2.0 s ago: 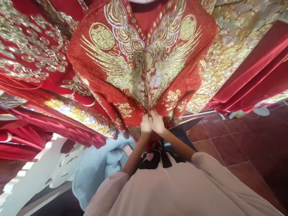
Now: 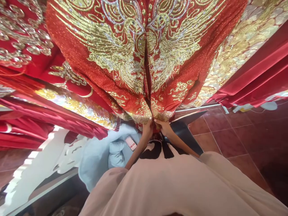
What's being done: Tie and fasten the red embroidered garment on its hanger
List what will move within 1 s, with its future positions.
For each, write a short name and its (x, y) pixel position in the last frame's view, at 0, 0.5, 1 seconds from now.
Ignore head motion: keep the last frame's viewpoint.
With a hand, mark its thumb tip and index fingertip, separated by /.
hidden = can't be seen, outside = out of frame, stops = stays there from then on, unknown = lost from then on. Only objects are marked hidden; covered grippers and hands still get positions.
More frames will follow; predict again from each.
right hand: (154, 121)/(157, 116) (154, 120)/(157, 116) (156, 122)/(157, 126)

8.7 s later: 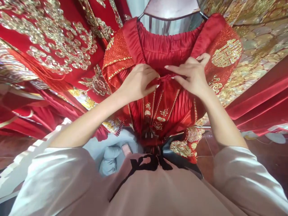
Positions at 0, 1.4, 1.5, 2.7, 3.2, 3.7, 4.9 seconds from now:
red pleated embroidered garment with neck ties: (160, 93) (161, 93) (160, 93) (161, 93) (157, 98) (159, 99) (156, 97)
left hand: (159, 87)/(160, 83) (168, 78)/(165, 80) unknown
right hand: (173, 76)/(167, 75) (169, 78)/(161, 69) (166, 80)/(162, 78) (192, 112)/(203, 121) unknown

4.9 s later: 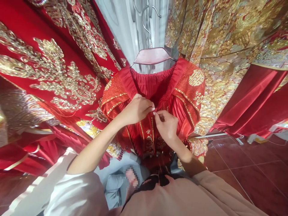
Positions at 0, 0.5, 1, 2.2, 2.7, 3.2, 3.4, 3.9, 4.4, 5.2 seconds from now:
red pleated embroidered garment with neck ties: (152, 117) (153, 114) (154, 113) (151, 123) (153, 138) (146, 137) (142, 136) (148, 126) (152, 125) (158, 119)
pink and black clothes hanger: (152, 56) (152, 56) (152, 56) (152, 56) (152, 56) (152, 56) (137, 51) (151, 53) (151, 55) (149, 54)
left hand: (152, 106)/(152, 111) (151, 107)/(150, 113) (132, 87)/(125, 87) (109, 90)/(105, 91) unknown
right hand: (155, 112)/(155, 115) (154, 120)/(155, 125) (182, 99)/(182, 99) (202, 75)/(202, 73) (189, 104)/(187, 100) (170, 80)/(164, 90) (165, 79)/(161, 89) (197, 71)/(202, 86) (202, 68)/(207, 79) (200, 66)/(202, 78)

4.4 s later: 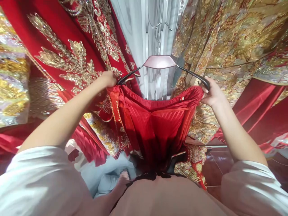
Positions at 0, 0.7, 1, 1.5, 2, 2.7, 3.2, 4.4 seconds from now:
red pleated embroidered garment with neck ties: (154, 125) (159, 121) (164, 120) (164, 106) (154, 108) (156, 111) (154, 106) (156, 109)
left hand: (123, 83)/(115, 83) (172, 77)/(174, 68) (183, 67)/(177, 70) (182, 66)/(176, 65) (136, 74)/(132, 68) (130, 70)/(126, 73) (139, 60)/(128, 71) (163, 129)/(163, 126)
right hand: (204, 78)/(208, 87) (202, 76)/(204, 86) (207, 78)/(206, 85) (198, 67)/(192, 67) (191, 92)/(194, 90) (183, 74)/(182, 74) (180, 63)/(188, 71) (167, 113)/(169, 116)

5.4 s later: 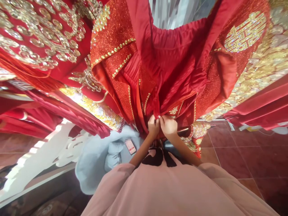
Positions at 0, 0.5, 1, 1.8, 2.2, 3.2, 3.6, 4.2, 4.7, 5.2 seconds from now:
red pleated embroidered garment with neck ties: (164, 81) (165, 80) (163, 78) (162, 79) (167, 78) (167, 76) (167, 77) (166, 74) stops
left hand: (158, 118)/(158, 120) (161, 122)/(162, 123) (162, 119)/(161, 119) (159, 114)/(158, 114) (165, 92)/(162, 91) (168, 80)/(168, 81) (174, 74)/(164, 78) (164, 105)/(164, 114) (169, 93)/(167, 102) (164, 93)/(159, 106)
right hand: (160, 117)/(160, 122) (163, 117)/(162, 120) (160, 123)/(162, 128) (167, 77)/(159, 88) (168, 80)/(169, 83) (173, 100)/(176, 106) (173, 100)/(176, 106) (165, 95)/(168, 102) (166, 97)/(164, 102) (167, 93)/(161, 89)

